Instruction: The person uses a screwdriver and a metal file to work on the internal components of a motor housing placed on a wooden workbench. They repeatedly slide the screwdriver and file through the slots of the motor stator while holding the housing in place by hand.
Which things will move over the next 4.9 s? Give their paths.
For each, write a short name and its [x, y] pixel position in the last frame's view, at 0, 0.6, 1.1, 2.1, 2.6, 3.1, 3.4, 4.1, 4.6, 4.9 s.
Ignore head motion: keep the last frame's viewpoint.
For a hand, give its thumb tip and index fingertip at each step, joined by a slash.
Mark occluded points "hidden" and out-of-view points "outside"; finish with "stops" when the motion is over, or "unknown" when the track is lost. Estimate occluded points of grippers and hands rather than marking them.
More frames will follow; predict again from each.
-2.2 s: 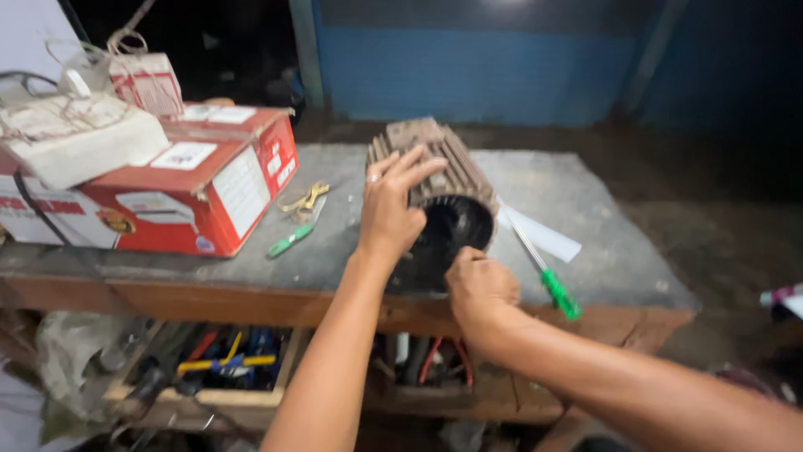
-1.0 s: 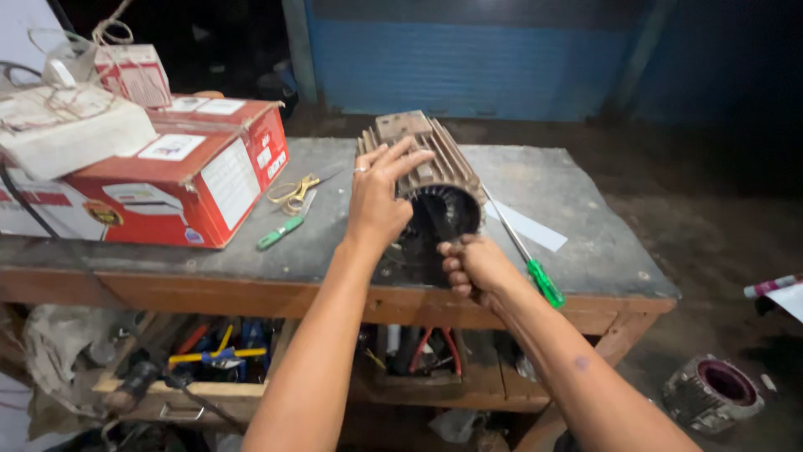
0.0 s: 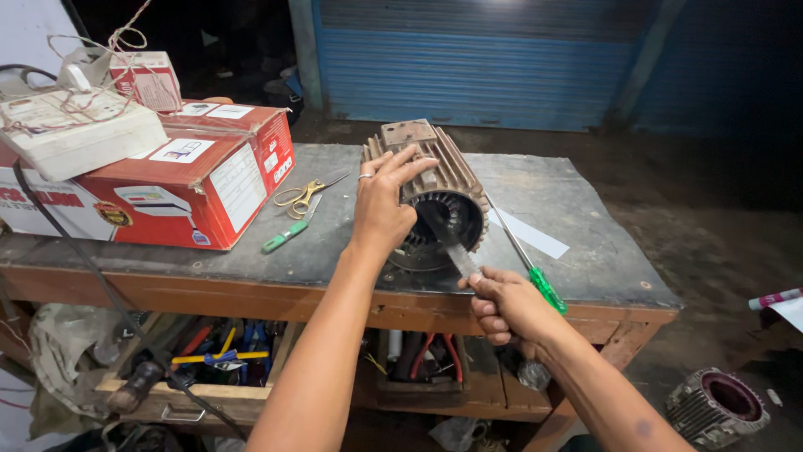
flat metal file blade: [459, 256] [468, 257] [458, 248] [468, 280] [583, 263] [481, 255] stops
long green-handled screwdriver: [524, 256] [524, 256] [524, 256] [524, 256] [524, 256] [512, 234] [517, 241] [571, 335] [575, 311] [588, 297]
right hand: [476, 275]/[466, 287] [482, 277]/[474, 289] [462, 267]/[458, 275] [485, 316]/[476, 329] [581, 343]/[569, 342] [493, 246]/[496, 246] [520, 251]/[524, 248] [530, 317]/[507, 283] [538, 294]/[511, 263] [550, 285]/[511, 253]

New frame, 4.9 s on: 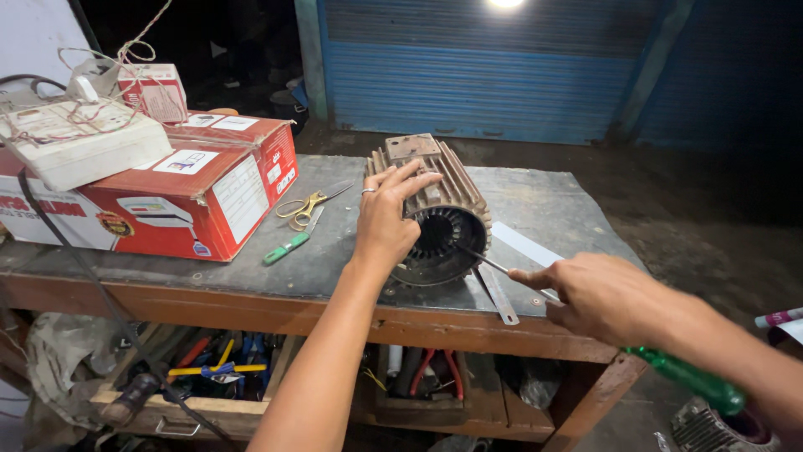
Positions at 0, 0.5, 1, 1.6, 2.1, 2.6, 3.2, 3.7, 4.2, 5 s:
long green-handled screwdriver: [596, 324] [612, 333] [604, 325] [602, 322] [594, 307] [493, 323] [500, 325] [503, 314] [482, 319] [518, 364]
right hand: [556, 307]/[516, 272] [564, 320]/[515, 284] [564, 309]/[524, 269] [564, 305]/[524, 268] [556, 294]/[517, 263] [468, 293]/[465, 274] [462, 299]/[470, 248] [477, 294]/[472, 261] [459, 289]/[467, 260] [500, 351]/[492, 299]

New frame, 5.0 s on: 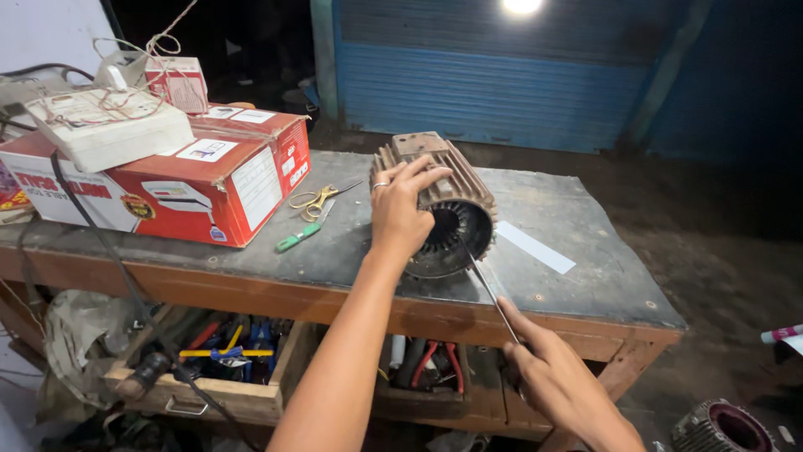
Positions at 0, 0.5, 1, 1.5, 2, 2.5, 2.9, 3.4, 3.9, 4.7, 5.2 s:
long green-handled screwdriver: [524, 354] [523, 384] [508, 372] [524, 374] [521, 373] [519, 349] [511, 330] [508, 327] [520, 332] [515, 322] [541, 357]
left hand: [419, 213]/[447, 171] [422, 216]/[454, 172] [425, 216]/[457, 175] [423, 216]/[455, 174] [422, 217]/[456, 175] [425, 217]/[457, 175] [428, 216]/[461, 177] [452, 270]/[450, 261] [498, 299]/[507, 294] [418, 227]/[453, 176] [416, 229]/[450, 175]
right hand: [508, 343]/[501, 294] [519, 399]/[505, 322] [476, 278]/[472, 244] [483, 279]/[477, 244] [484, 280]/[477, 244] [479, 257]/[471, 269] [473, 250]/[473, 268] [472, 250]/[469, 261] [500, 304]/[515, 271] [499, 294]/[487, 264] [526, 349]/[517, 296]

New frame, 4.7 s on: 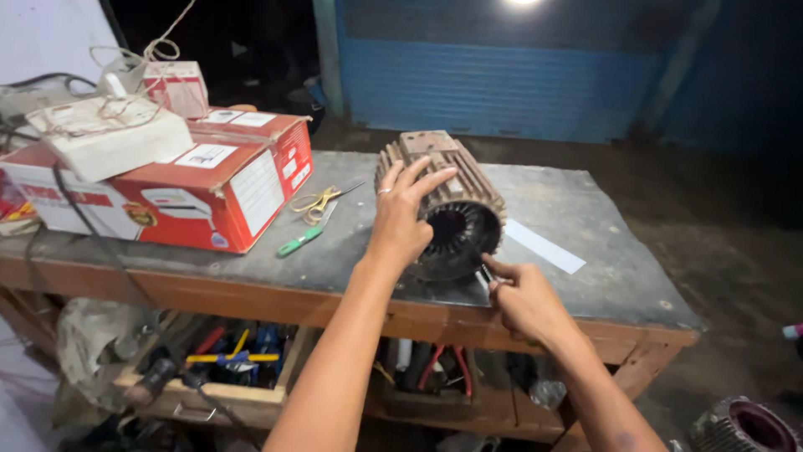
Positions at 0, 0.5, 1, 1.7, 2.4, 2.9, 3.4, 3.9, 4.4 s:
long green-handled screwdriver: [517, 320] [544, 356] [505, 339] [560, 364] [525, 338] [513, 334] [504, 326] [485, 274] [492, 300]
left hand: [416, 224]/[451, 172] [414, 227]/[448, 170] [414, 224]/[446, 170] [410, 225]/[447, 170] [410, 223]/[447, 168] [466, 254]/[462, 259] [471, 243]/[474, 256] [436, 205]/[443, 182] [436, 188]/[446, 169]
right hand: [500, 292]/[488, 260] [528, 349]/[518, 293] [474, 264]/[474, 245] [501, 275]/[483, 248] [481, 251]/[479, 275] [472, 249]/[475, 271] [480, 260]/[480, 270] [491, 293]/[490, 265] [495, 301]/[482, 291]

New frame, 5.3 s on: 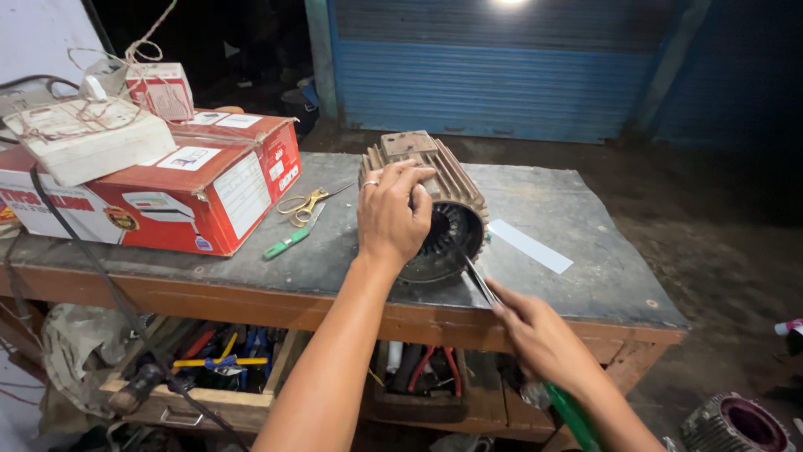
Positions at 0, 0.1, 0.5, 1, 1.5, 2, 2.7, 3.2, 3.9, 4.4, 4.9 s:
long green-handled screwdriver: [526, 347] [541, 362] [558, 362] [556, 351] [554, 354] [559, 352] [571, 349] [549, 346] [573, 344] stops
left hand: [418, 186]/[430, 168] [418, 186]/[429, 169] [418, 187]/[429, 169] [419, 186]/[429, 169] [417, 187]/[427, 168] [418, 187]/[428, 169] [430, 205]/[433, 169] [409, 213]/[438, 170] stops
right hand: [494, 304]/[487, 278] [507, 322]/[497, 288] [534, 333]/[517, 293] [507, 298]/[484, 250] [483, 266]/[469, 233] [483, 265]/[472, 234] [484, 263]/[470, 235] [473, 257]/[468, 237] [483, 270]/[469, 238] stops

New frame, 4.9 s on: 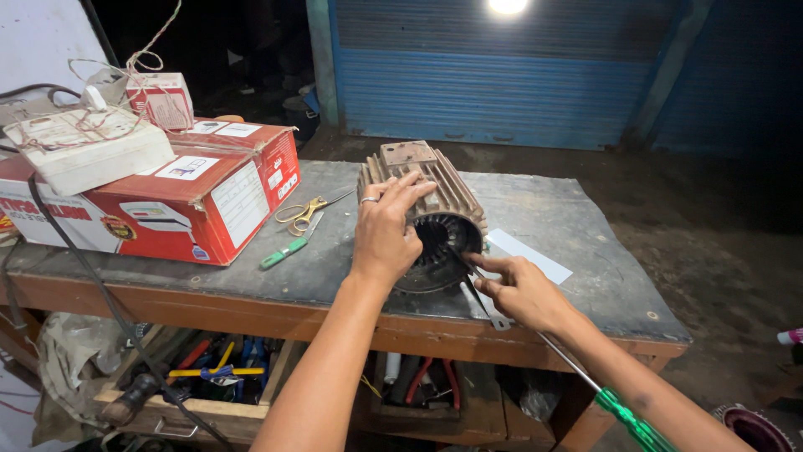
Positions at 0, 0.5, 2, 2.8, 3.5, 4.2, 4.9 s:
long green-handled screwdriver: [571, 363] [573, 358] [575, 354] [574, 357] [568, 349] [501, 339] [492, 310]
right hand: [478, 283]/[467, 254] [477, 280]/[467, 251] [478, 269]/[464, 251] [476, 272]/[462, 248] [479, 270]/[465, 252] [454, 255]/[466, 256] [483, 287]/[479, 310]

